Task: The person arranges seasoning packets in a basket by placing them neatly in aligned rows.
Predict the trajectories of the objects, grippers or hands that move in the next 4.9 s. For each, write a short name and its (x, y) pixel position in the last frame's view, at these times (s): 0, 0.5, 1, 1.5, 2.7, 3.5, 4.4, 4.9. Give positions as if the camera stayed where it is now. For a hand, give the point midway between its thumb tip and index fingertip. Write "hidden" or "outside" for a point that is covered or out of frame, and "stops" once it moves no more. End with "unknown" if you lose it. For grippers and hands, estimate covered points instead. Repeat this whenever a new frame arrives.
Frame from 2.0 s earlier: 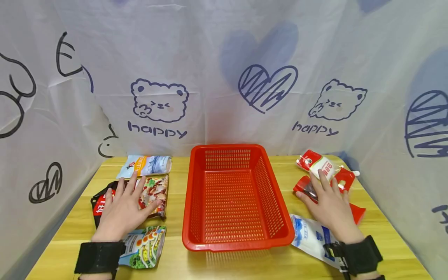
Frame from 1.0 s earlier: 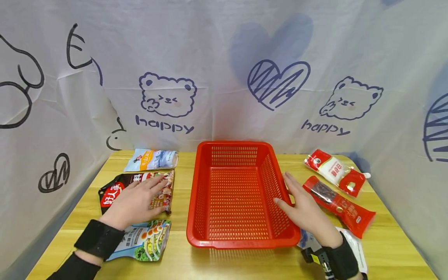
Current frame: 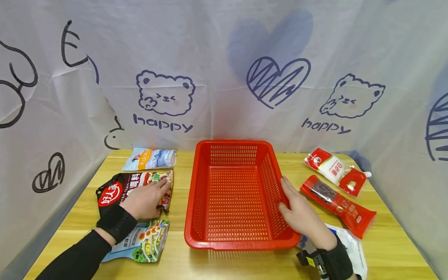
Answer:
dark fish seasoning packet: (136, 192) (136, 193) (135, 192) (136, 185) (175, 172) (197, 175) (214, 176) (223, 168)
left hand: (169, 195) (169, 193) (167, 185) (162, 180) (200, 176) (224, 184) (236, 194) (217, 181)
right hand: (275, 187) (275, 187) (275, 186) (275, 186) (280, 181) (257, 163) (251, 167) (262, 163)

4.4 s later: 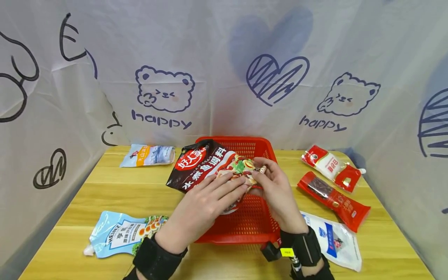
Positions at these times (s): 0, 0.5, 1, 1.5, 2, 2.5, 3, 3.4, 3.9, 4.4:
dark fish seasoning packet: (216, 172) (224, 164) (232, 156) (225, 154) (212, 157) (212, 158) (223, 165) (230, 172) (237, 184) (236, 175)
left hand: (236, 190) (217, 178) (202, 168) (207, 173) (201, 165) (196, 160) (204, 168) (210, 171) (216, 177) (212, 174)
right hand: (251, 164) (261, 160) (272, 157) (268, 158) (251, 164) (252, 162) (262, 147) (257, 143) (251, 157) (253, 152)

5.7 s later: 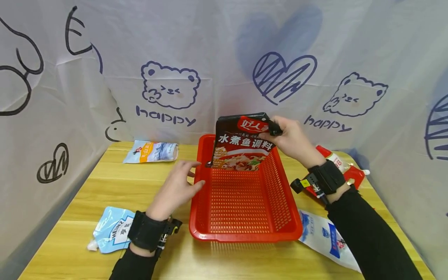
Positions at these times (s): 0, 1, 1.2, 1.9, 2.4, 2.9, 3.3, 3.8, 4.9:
right hand: (258, 135) (247, 131) (246, 127) (252, 122) (279, 117) (302, 138) (311, 155) (317, 164) (318, 163)

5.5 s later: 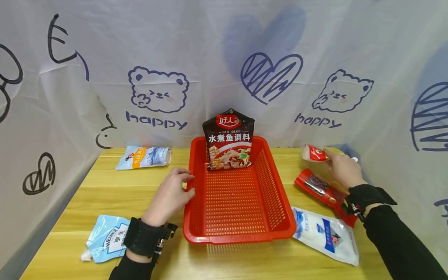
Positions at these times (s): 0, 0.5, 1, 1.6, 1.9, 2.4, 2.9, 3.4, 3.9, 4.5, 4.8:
red and white sugar pouch with spout: (329, 158) (321, 153) (304, 150) (273, 146) (256, 150) (253, 150) (245, 162) (242, 166) stops
left hand: (193, 181) (193, 181) (193, 181) (193, 181) (193, 181) (197, 165) (209, 162) (213, 165) (208, 164) (200, 163) (200, 164)
right hand: (317, 156) (308, 150) (291, 146) (266, 146) (252, 154) (248, 161) (237, 168) (233, 173) (237, 170) (259, 149) (258, 152)

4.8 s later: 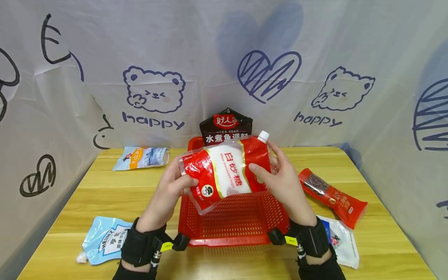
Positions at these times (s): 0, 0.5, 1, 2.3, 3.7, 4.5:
red and white sugar pouch with spout: (227, 171) (231, 175) (231, 180) (231, 160) (228, 178) (228, 179)
left hand: (195, 165) (202, 168) (206, 176) (203, 169) (208, 178) (209, 179)
right hand: (255, 152) (257, 155) (256, 155) (252, 154) (252, 156) (243, 156)

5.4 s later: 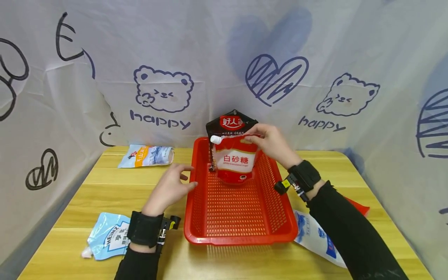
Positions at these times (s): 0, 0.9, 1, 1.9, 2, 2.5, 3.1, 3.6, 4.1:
red spice packet with clear window: (358, 208) (358, 208) (358, 208) (358, 208) (358, 208) (358, 208) (339, 202) (337, 199) (336, 187)
right hand: (243, 139) (245, 138) (248, 137) (308, 147) (312, 154) (317, 180) (314, 185) (314, 178) (311, 162)

